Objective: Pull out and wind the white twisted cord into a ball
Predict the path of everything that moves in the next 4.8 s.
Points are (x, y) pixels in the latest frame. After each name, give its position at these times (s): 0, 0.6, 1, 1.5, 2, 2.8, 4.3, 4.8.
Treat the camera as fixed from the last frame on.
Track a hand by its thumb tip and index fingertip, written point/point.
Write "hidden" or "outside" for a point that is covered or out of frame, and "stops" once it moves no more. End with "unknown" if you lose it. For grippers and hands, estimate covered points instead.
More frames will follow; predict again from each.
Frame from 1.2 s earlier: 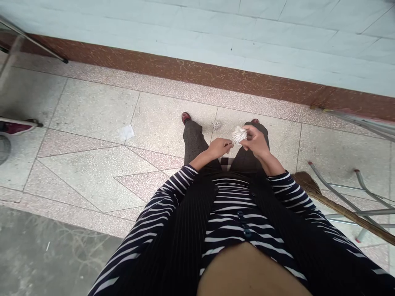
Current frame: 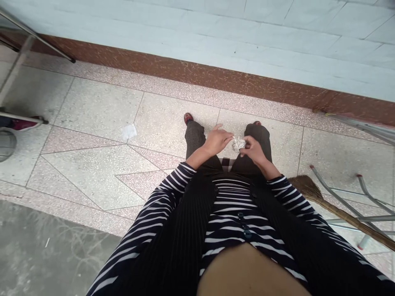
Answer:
ball of white twisted cord: (238, 144) (243, 143) (257, 133) (237, 144) (244, 136) (238, 146) (263, 121) (244, 140)
left hand: (233, 140)/(234, 141) (235, 143)/(236, 146) (231, 136)/(231, 141) (232, 138)/(233, 140) (234, 141)/(236, 145) (233, 136)/(234, 139) (239, 145)/(237, 148) (236, 131)/(238, 132)

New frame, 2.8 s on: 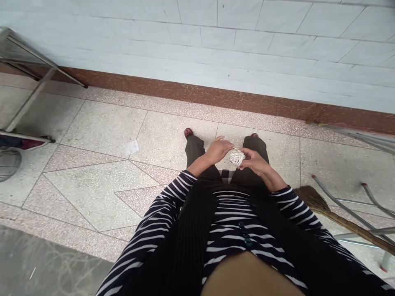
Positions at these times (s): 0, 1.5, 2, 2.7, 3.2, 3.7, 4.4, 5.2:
ball of white twisted cord: (237, 157) (258, 132) (242, 151) (253, 120) (264, 113) (255, 117) (253, 110) (238, 134)
left hand: (232, 148)/(233, 150) (238, 156)/(237, 159) (233, 143)/(236, 144) (237, 141)/(238, 147) (233, 137)/(235, 141) (240, 137)/(242, 132) (233, 144)/(229, 152) (233, 130)/(234, 135)
right hand: (236, 164)/(235, 155) (251, 139)/(257, 132) (242, 157)/(242, 148) (247, 124)/(257, 121) (258, 120)/(265, 116) (249, 123)/(257, 115) (248, 118)/(258, 109) (238, 142)/(235, 125)

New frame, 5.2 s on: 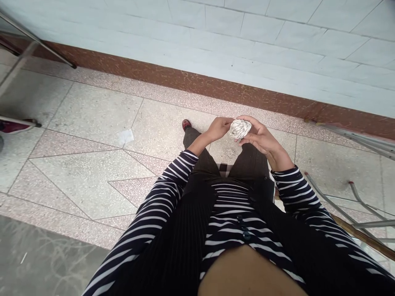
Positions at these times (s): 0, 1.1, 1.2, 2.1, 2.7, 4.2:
ball of white twisted cord: (240, 128) (326, 85) (313, 92) (248, 105) (270, 90) (280, 102)
left hand: (234, 124)/(235, 130) (209, 90)/(210, 94) (215, 98)/(217, 100) (244, 109)/(244, 118) (234, 135)/(234, 143) (227, 131)/(228, 136)
right hand: (240, 136)/(238, 119) (314, 98)/(338, 85) (297, 107)/(325, 88) (245, 109)/(255, 98) (263, 95)/(277, 86) (279, 114)/(282, 89)

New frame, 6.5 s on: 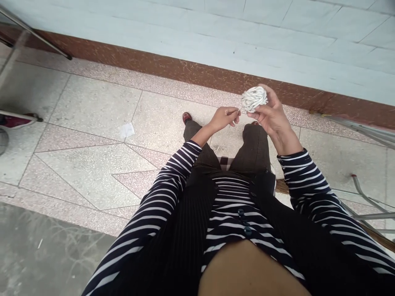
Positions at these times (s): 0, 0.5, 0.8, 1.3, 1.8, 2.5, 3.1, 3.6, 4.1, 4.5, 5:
ball of white twisted cord: (254, 99) (256, 93) (249, 113) (270, 87) (266, 99) (261, 112) (335, 51) outside (261, 78) (299, 64) (334, 48)
left hand: (241, 113)/(239, 119) (241, 110)/(237, 117) (240, 95)/(238, 101) (240, 102)/(236, 112) (241, 117)/(236, 125) (243, 119)/(239, 126) (229, 115)/(228, 120) (218, 124)/(219, 125) (257, 99)/(260, 100) (229, 118)/(228, 125) (218, 122)/(221, 123)
right hand: (249, 107)/(254, 85) (245, 105)/(254, 87) (250, 118)/(246, 105) (264, 94)/(265, 75) unknown

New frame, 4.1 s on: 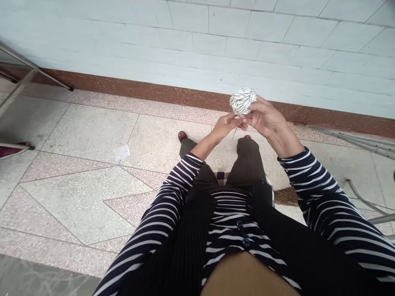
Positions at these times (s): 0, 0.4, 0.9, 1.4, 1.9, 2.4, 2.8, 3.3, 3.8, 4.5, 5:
ball of white twisted cord: (243, 101) (272, 89) (291, 80) (247, 104) (259, 95) (249, 108) (235, 142) (259, 102) (297, 57) (239, 106) (270, 89)
left hand: (243, 117)/(246, 117) (222, 134)/(221, 140) (213, 138)/(215, 139) (241, 113)/(244, 120) (235, 121)/(235, 129) (229, 140)/(227, 148) (229, 131)/(227, 138) (227, 134)/(226, 142) (226, 132)/(227, 135) (242, 120)/(241, 126) (221, 145)/(223, 150)
right hand: (242, 106)/(238, 89) (272, 94)/(272, 76) (285, 94)/(301, 54) (247, 110)/(245, 93) (255, 100)/(260, 89) (243, 117)/(245, 104) (237, 150)/(231, 139) (255, 109)/(259, 97) (286, 70)/(298, 53) (234, 115)/(238, 94) (261, 97)/(276, 78)

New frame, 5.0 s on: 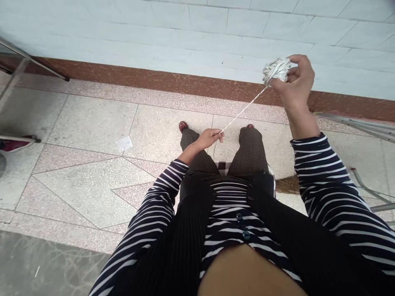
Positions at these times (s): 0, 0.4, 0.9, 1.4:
ball of white twisted cord: (276, 72) (264, 92) (249, 117) (280, 86)
left hand: (222, 136)/(224, 140) (217, 113)/(216, 126) (230, 131)/(230, 135) (223, 138)/(221, 142)

